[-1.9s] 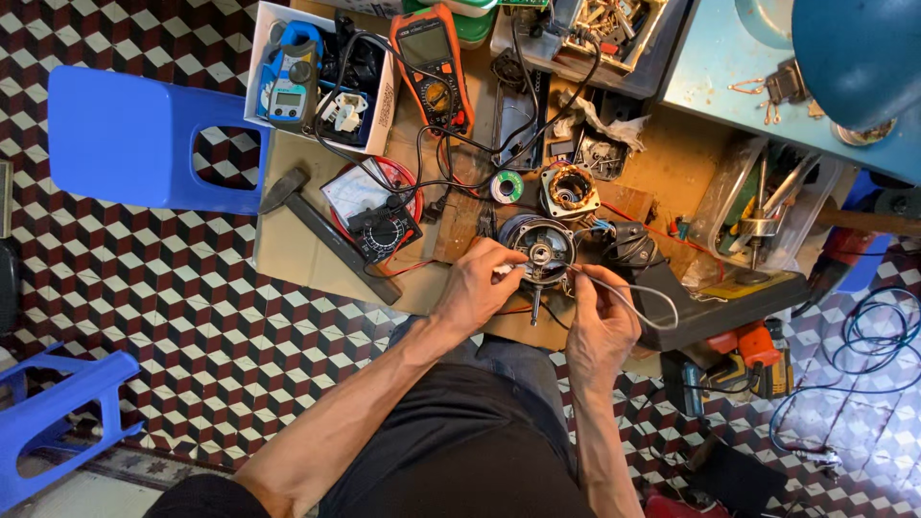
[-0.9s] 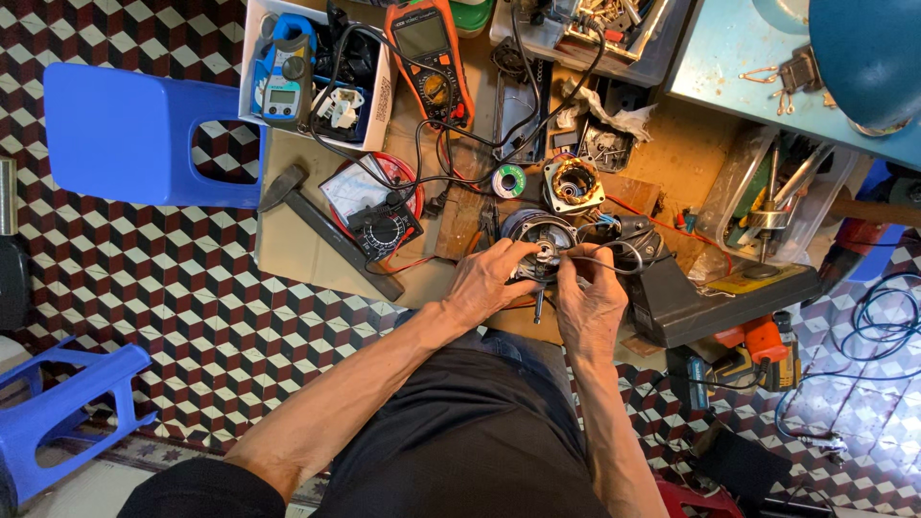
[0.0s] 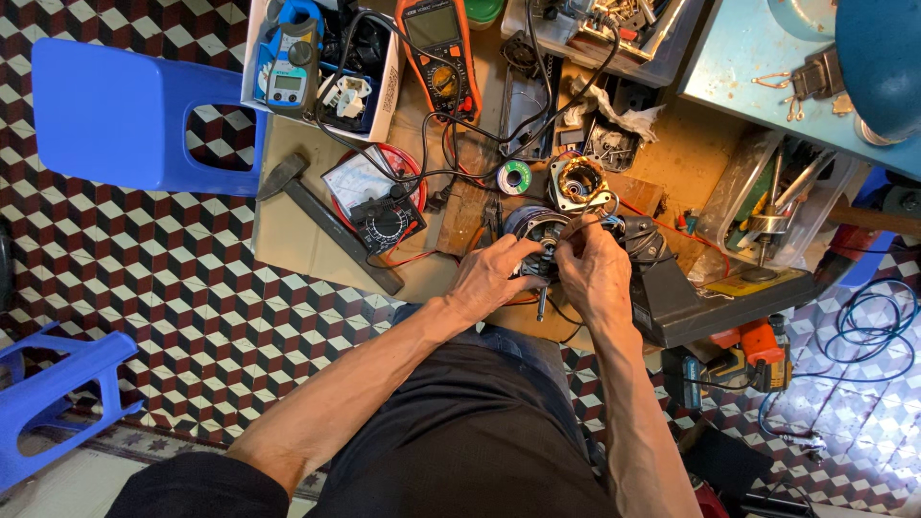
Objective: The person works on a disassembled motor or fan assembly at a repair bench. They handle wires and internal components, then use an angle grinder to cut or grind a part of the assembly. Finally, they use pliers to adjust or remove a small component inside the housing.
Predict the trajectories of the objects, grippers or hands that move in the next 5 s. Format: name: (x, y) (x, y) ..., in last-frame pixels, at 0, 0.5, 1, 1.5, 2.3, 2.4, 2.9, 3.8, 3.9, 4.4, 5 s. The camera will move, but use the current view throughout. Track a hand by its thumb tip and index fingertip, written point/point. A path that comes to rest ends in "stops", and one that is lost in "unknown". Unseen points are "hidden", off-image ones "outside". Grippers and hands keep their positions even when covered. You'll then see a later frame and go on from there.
looped metal tweezers: (580, 226) (604, 234) (607, 241) (606, 242) (581, 219) (592, 222) (599, 225) (604, 252) (604, 253) (649, 279) (600, 249)
small white tissue wad: (514, 267) (512, 266) (512, 265) (511, 264) (512, 266) (512, 264) (512, 263) (505, 259) (503, 255) (518, 258) (537, 256)
left hand: (542, 288)/(540, 248) (537, 285)/(537, 243) (539, 284)/(533, 236) (539, 284)/(533, 234) (542, 286)/(533, 232) (541, 285)/(533, 232) (541, 285)/(532, 232) (522, 276)/(520, 234) (514, 269)/(517, 233) (516, 255)/(530, 227) (523, 261)/(532, 229)
right hand: (566, 242)/(572, 235) (566, 246)/(572, 242) (561, 250)/(567, 244) (558, 249)/(564, 245) (558, 244)/(565, 234) (562, 242)/(569, 236) (564, 244)/(570, 239) (562, 253)/(566, 252) (561, 253)/(564, 253) (592, 273)/(592, 266) (552, 261)/(550, 263)

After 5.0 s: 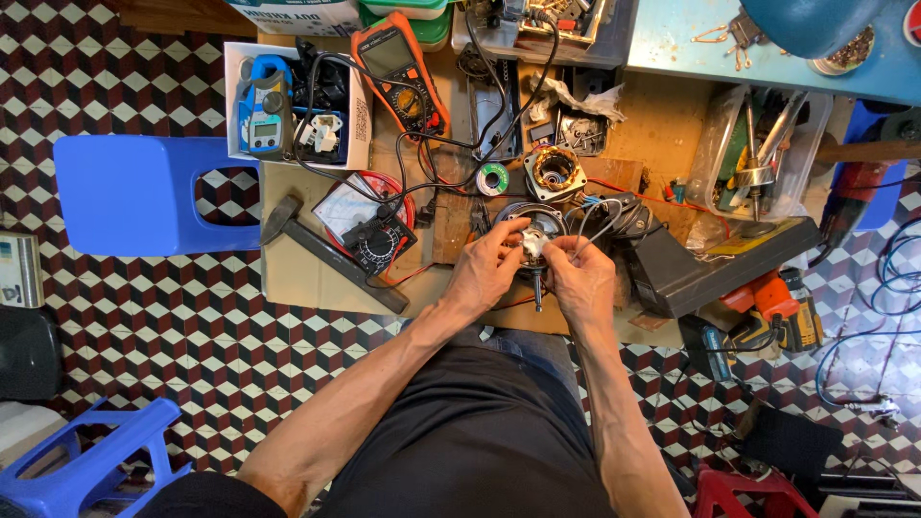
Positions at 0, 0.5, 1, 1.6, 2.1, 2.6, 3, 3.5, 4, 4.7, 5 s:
looped metal tweezers: (593, 226) (595, 249) (598, 275) (550, 292) (542, 296) (539, 299) (558, 293) (559, 291) (570, 290) (565, 282) (576, 283)
left hand: (519, 251)/(523, 219) (520, 240)/(520, 229) (527, 251)/(523, 245) (526, 254)/(526, 241) (527, 252)/(529, 231) (528, 250)/(527, 234) (527, 250)/(526, 238) (512, 282)/(506, 206) stops
right hand: (548, 246)/(547, 249) (574, 235)/(562, 237) (564, 261)/(562, 250) (541, 271)/(542, 254) (538, 279)/(536, 260) (536, 279)/(536, 256) (539, 269)/(541, 257) stops

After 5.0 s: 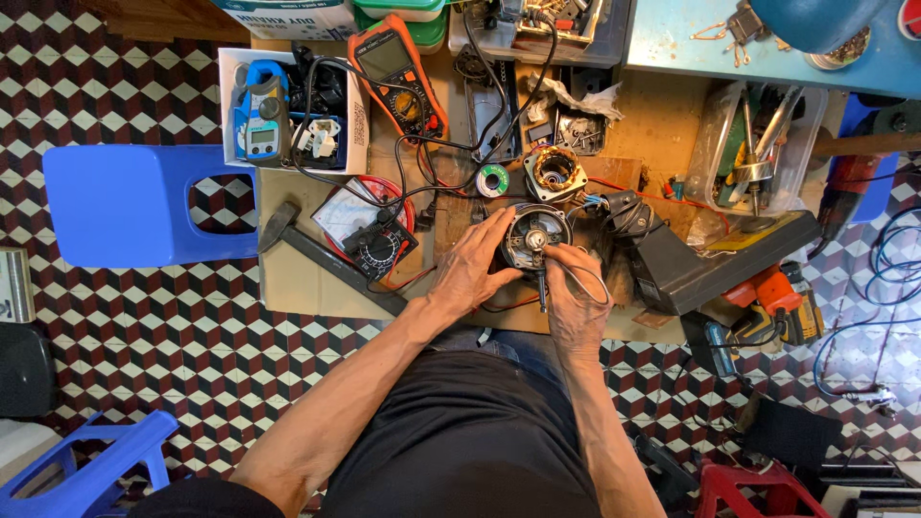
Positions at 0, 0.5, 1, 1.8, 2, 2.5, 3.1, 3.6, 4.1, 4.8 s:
looped metal tweezers: (581, 279) (586, 275) (588, 276) (586, 256) (601, 264) (591, 261) (584, 261) (586, 263) (587, 268) (543, 294)
left hand: (517, 278)/(510, 206) (518, 278)/(510, 207) (518, 277)/(510, 206) (519, 276)/(512, 205) (519, 275)/(510, 204) (532, 246)/(527, 198) (531, 242)/(527, 202) stops
right hand: (547, 265)/(546, 252) (550, 261)/(550, 248) (546, 263)/(545, 248) (552, 250)/(549, 242) (562, 253)/(557, 244) (556, 251)/(555, 241) (551, 247)/(549, 237) (550, 251)/(548, 242) (554, 252)/(554, 241) (541, 273)/(538, 252)

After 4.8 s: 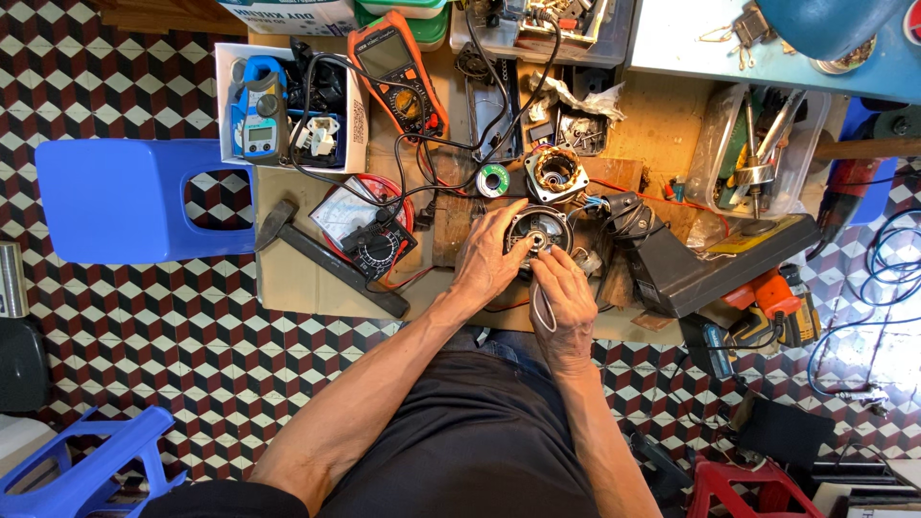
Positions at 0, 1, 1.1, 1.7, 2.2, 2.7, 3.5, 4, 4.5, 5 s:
black power cord with white plug: hidden hidden hidden hidden hidden (873, 312) outside (901, 303) (917, 370) outside
left hand: (529, 240)/(523, 200) (530, 240)/(524, 200) (530, 241)/(524, 200) (538, 268)/(513, 192) (517, 288)/(529, 208) (512, 256)/(506, 181) (782, 301)/(770, 266) (798, 278)/(767, 277) (784, 269)/(764, 270) outside
right hand: (539, 278)/(536, 258) (540, 277)/(537, 255) (541, 277)/(537, 254) (604, 284)/(605, 269) (652, 331)/(683, 305) (812, 370)/(825, 362) (786, 274)/(776, 266) (800, 308)/(762, 304) outside/(907, 394) outside

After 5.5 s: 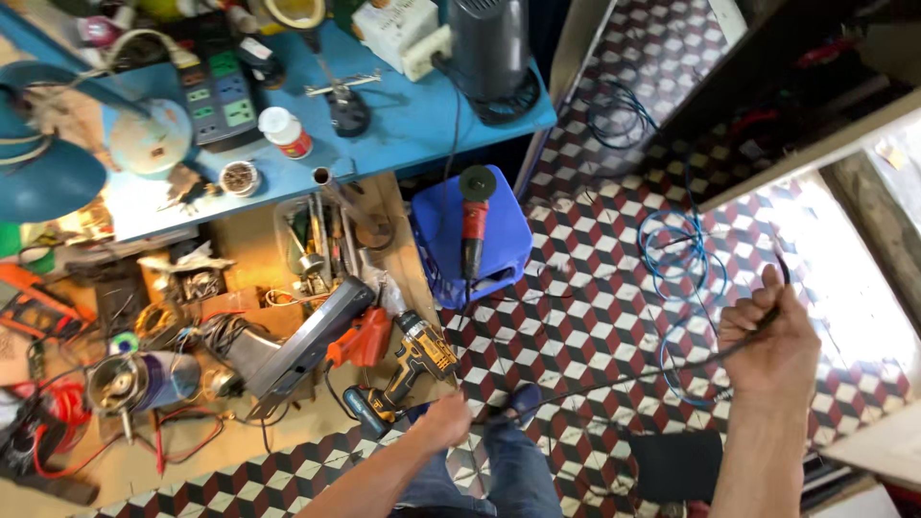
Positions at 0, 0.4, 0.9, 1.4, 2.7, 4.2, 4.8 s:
black power cord with white plug: (676, 368) (652, 296) (625, 293) (604, 292) (716, 304) (432, 83) (425, 80)
left hand: (482, 414)/(487, 392) (556, 335)/(565, 326) (588, 314)/(587, 309) (572, 293)/(574, 296) (594, 289)/(581, 264) (405, 84)/(390, 71) (415, 91)/(396, 82)
right hand: (790, 279)/(765, 266) (736, 241)/(722, 234) (648, 247)/(629, 235) (614, 251)/(598, 244) (687, 270)/(658, 297) (440, 101)/(447, 102) (432, 97)/(438, 99)

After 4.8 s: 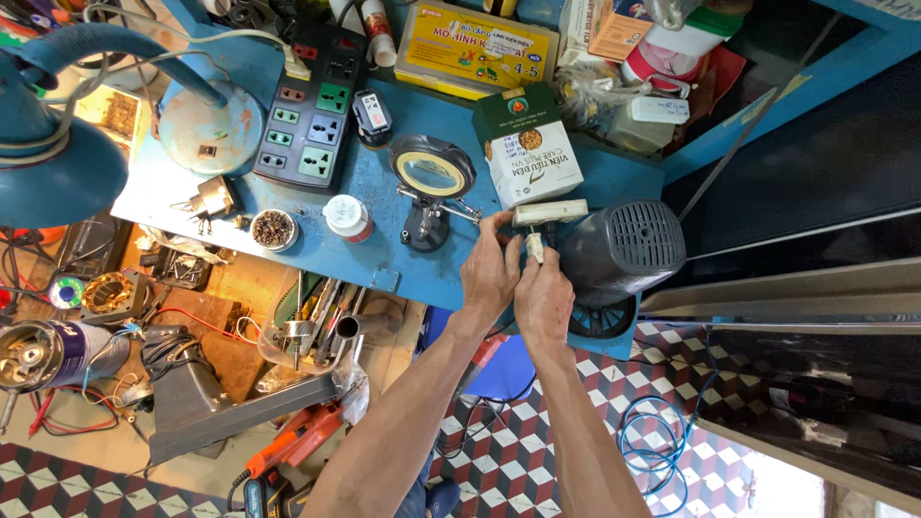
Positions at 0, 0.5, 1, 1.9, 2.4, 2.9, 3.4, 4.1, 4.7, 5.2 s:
red angle grinder: (486, 351) (486, 351) (486, 351) (486, 351) (487, 356) (474, 417) (439, 482) (59, 454) (66, 438) (48, 461)
black power cord with white plug: (534, 249) (536, 243) (536, 255) (533, 273) (533, 273) (533, 273) (533, 273) hidden hidden hidden
small white power strip: (550, 213) (552, 213) (546, 224) (531, 214) (531, 214) (531, 214) (531, 214) hidden hidden hidden
left hand: (517, 240)/(505, 215) (513, 233)/(511, 212) (522, 238)/(504, 221) (481, 286)/(480, 264) (484, 391)/(460, 348) (489, 462)/(458, 443) outside/(395, 512) outside outside/(98, 488) outside
right hand: (530, 256)/(536, 255) (533, 253)/(540, 243) (534, 265)/(535, 253) (526, 296)/(541, 263) outside/(595, 512) outside (420, 469)/(422, 422) (54, 449)/(96, 423) (68, 433)/(107, 417) (48, 459)/(105, 446)

